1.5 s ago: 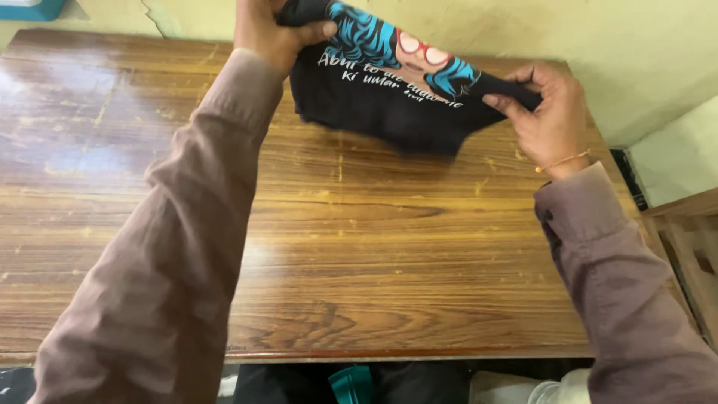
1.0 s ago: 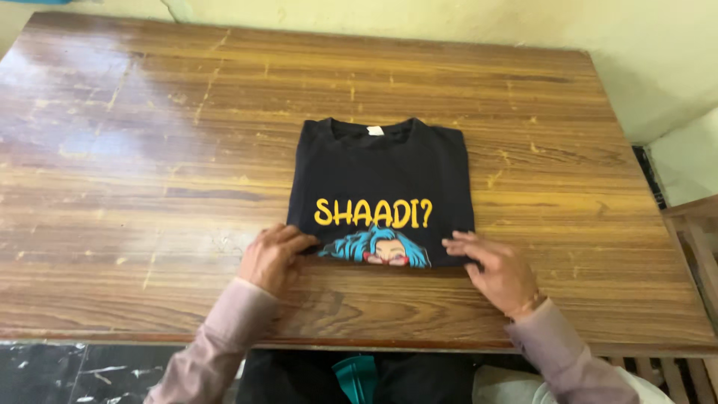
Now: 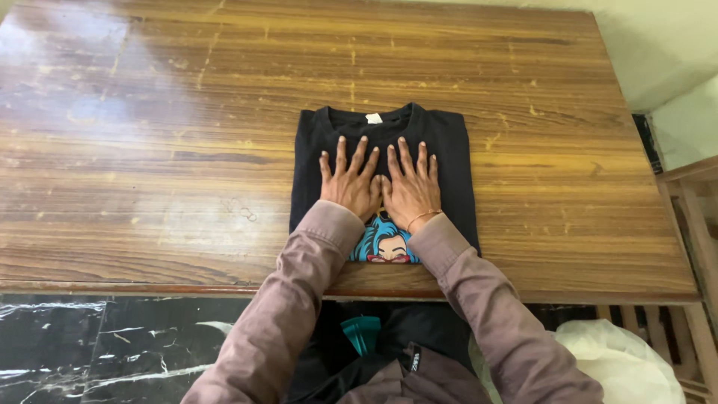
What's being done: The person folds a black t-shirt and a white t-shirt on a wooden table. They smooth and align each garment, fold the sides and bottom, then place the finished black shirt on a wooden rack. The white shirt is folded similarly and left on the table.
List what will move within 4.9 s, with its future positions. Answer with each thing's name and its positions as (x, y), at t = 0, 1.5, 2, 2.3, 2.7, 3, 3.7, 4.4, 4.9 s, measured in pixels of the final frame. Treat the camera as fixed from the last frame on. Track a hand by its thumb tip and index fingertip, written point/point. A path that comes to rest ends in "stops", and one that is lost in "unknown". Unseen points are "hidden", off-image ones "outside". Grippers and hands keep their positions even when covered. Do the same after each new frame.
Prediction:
black printed t-shirt: (383, 185) (383, 185) (392, 191) (435, 194) (632, 195) outside outside outside outside
left hand: (377, 181)/(375, 150) (338, 205)/(324, 174) (357, 193)/(348, 163) (396, 191)/(405, 145) (554, 184)/(597, 125) outside outside outside outside
right hand: (381, 178)/(390, 146) (406, 221)/(432, 181) (424, 200)/(447, 164) (466, 207)/(488, 169) (633, 237)/(687, 193) outside outside outside outside

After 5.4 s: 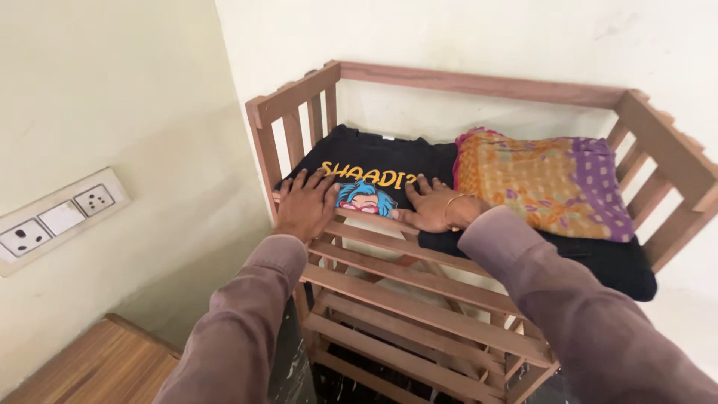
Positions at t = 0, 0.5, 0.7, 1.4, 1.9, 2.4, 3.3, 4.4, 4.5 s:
left hand: (334, 188)/(331, 174) (327, 221)/(327, 185) (350, 256)/(355, 229) outside outside outside outside outside outside
right hand: (396, 212)/(410, 183) (398, 201)/(413, 205) (408, 248)/(402, 235) outside outside outside unknown

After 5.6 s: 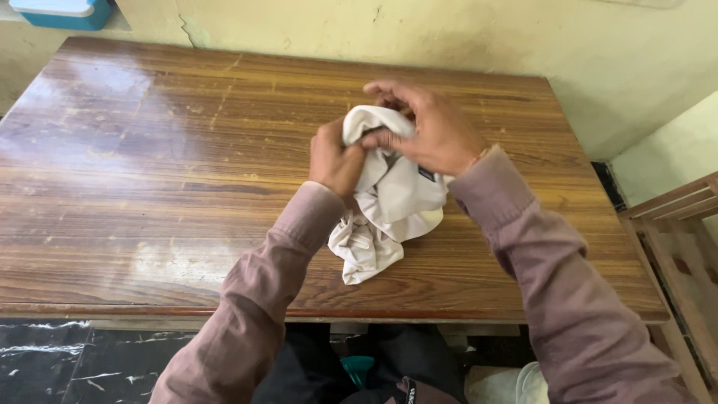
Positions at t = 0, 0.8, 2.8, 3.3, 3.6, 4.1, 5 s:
white t-shirt: (387, 193) (374, 203) (382, 167) (409, 163) (391, 152) (353, 158) (344, 176)
left hand: (374, 134)/(369, 122) (365, 158)/(311, 110) (271, 26)/(280, 29) (416, 155)/(399, 99) (375, 114)/(379, 101) (294, 45)/(318, 51) (317, 179)/(310, 179)
right hand: (370, 145)/(369, 99) (395, 129)/(377, 126) (446, 141)/(434, 152) (482, 89)/(453, 88) (487, 72)/(461, 62) (372, 191)/(385, 151) (376, 214)/(384, 188)

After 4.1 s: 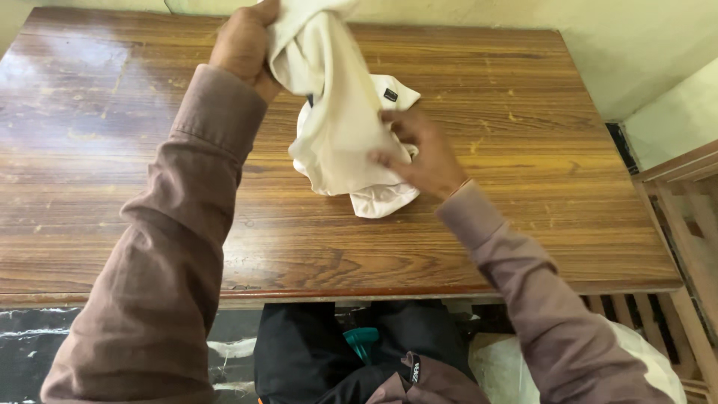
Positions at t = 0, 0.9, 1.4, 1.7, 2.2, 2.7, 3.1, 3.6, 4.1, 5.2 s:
white t-shirt: (346, 123) (338, 145) (348, 114) (400, 70) (319, 156) (310, 154) (310, 142) (361, 128) (398, 105) (378, 103)
left hand: outside (309, 149)/(302, 149) (280, 9)/(284, 1) outside (208, 52)/(203, 48) (330, 215)/(320, 199) (311, 181)/(318, 177) (262, 37)/(272, 39) (300, 107)/(301, 98) (306, 125)/(336, 102)
right hand: (368, 159)/(382, 115) (374, 184)/(381, 156) (440, 130)/(424, 132) (532, 59)/(512, 47) (332, 266)/(320, 254) (416, 175)/(403, 160) (425, 163)/(426, 154) (457, 161)/(465, 146) (527, 107)/(520, 93) (484, 119)/(473, 95)

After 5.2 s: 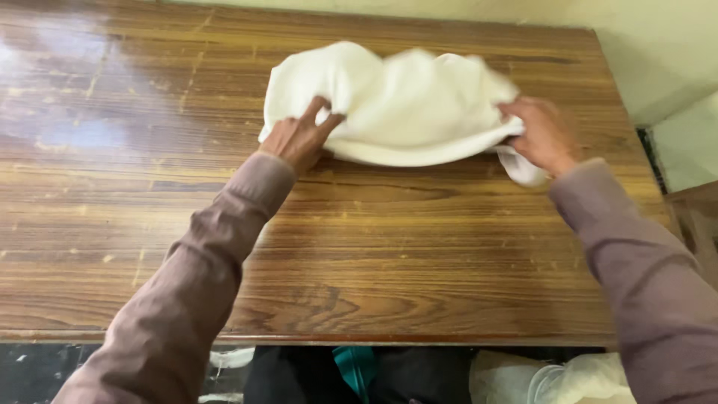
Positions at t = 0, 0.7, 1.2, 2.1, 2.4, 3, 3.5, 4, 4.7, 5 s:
white t-shirt: (393, 110) (407, 207) (392, 216) (391, 228) (380, 226) (355, 180) (370, 182) (368, 174) (366, 184) (361, 188)
left hand: (310, 135)/(344, 109) (339, 246)/(355, 237) (308, 162)/(310, 161) (317, 199)/(308, 200) (328, 164)/(306, 144) (275, 47)/(250, 13) (295, 144)/(288, 120) (235, 205)/(228, 203) (192, 257)/(191, 256) (212, 287)/(199, 310)
right hand: (514, 130)/(503, 103) (535, 249)/(531, 226) (406, 125)/(396, 108) (429, 202)/(423, 195) (359, 150)/(347, 127) (333, 34)/(324, 7) (344, 122)/(351, 93) (274, 292)/(275, 274) (308, 231)/(312, 222) (337, 190)/(349, 153)

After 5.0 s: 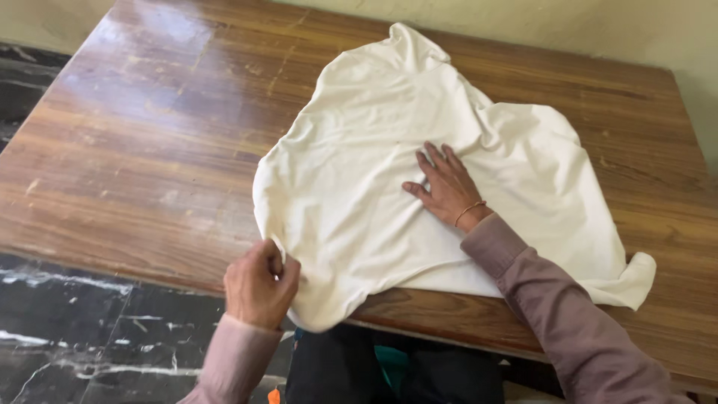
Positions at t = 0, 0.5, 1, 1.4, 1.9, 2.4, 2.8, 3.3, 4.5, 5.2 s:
white t-shirt: (432, 185) (424, 189) (436, 199) (429, 207) (419, 209) (416, 203) (423, 203) (425, 205) (430, 192) (433, 178)
left hand: (288, 251)/(274, 269) (387, 167)/(382, 137) (388, 199)/(366, 159) (436, 139)/(433, 126) (460, 134)/(455, 107) (458, 133)/(450, 102) (459, 130)/(447, 98) (460, 131)/(451, 99) (543, 145)/(532, 114) (585, 242)/(585, 225)
right hand: (404, 185)/(419, 154) (454, 155)/(473, 127) (458, 170)/(485, 139) (451, 182)/(476, 151) (510, 129)/(513, 114) (514, 137)/(514, 125) (514, 154)/(510, 148) (560, 152)/(571, 138) (632, 117)/(647, 98) (634, 235)/(636, 217)

